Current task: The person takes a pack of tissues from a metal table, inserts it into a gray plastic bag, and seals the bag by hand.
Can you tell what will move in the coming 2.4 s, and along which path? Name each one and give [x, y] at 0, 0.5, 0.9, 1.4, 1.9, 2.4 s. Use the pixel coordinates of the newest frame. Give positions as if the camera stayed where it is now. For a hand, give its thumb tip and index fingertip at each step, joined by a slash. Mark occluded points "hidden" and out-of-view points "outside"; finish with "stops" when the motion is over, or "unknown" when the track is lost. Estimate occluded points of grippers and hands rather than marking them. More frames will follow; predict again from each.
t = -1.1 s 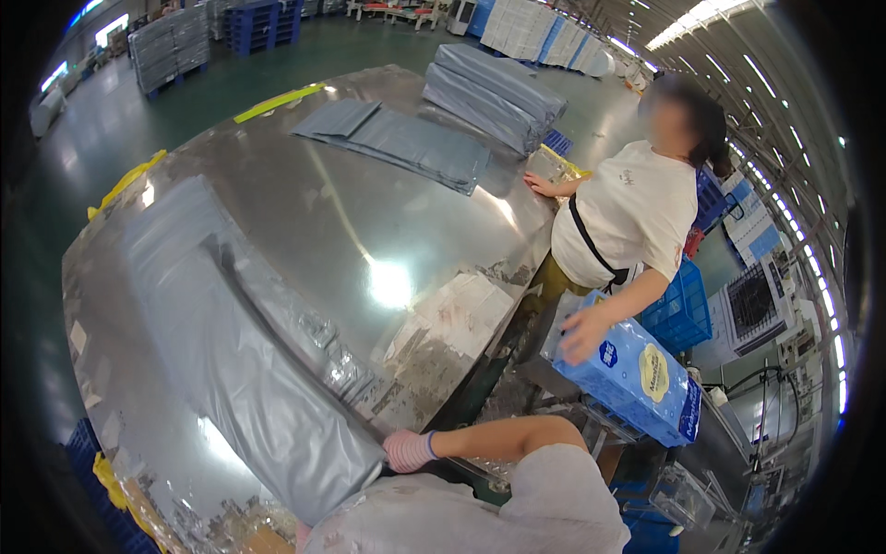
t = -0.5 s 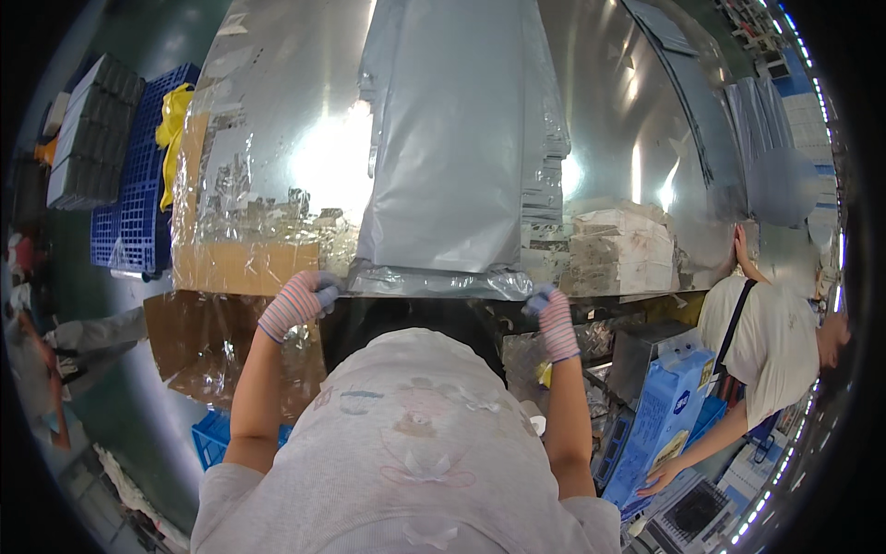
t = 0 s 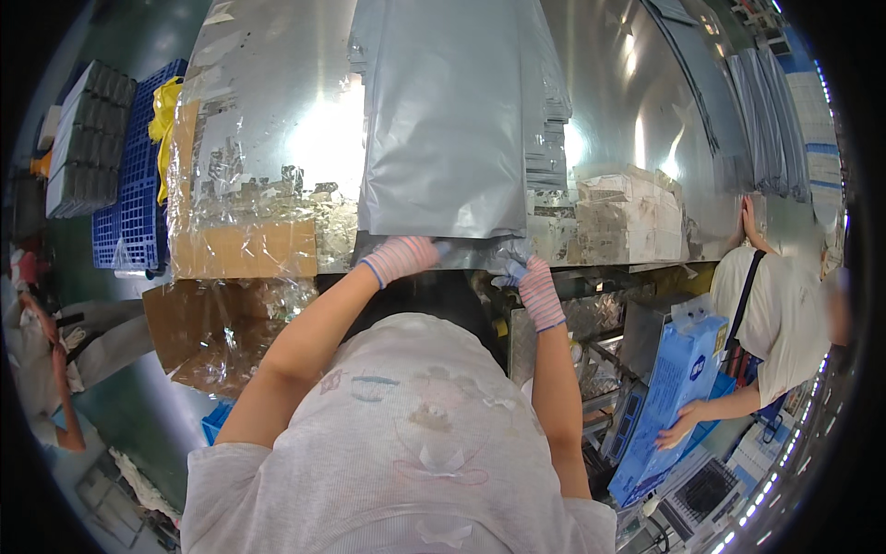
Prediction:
left hand: [431, 251]/[435, 235] [501, 265]/[495, 256] [376, 266]/[377, 263] [500, 267]/[499, 257] [500, 255]/[501, 242] [281, 300]/[277, 294]
right hand: [508, 261]/[503, 254] [506, 265]/[501, 257] [502, 266]/[496, 264] [497, 274]/[502, 274] [500, 267]/[499, 267] [513, 273]/[511, 263]

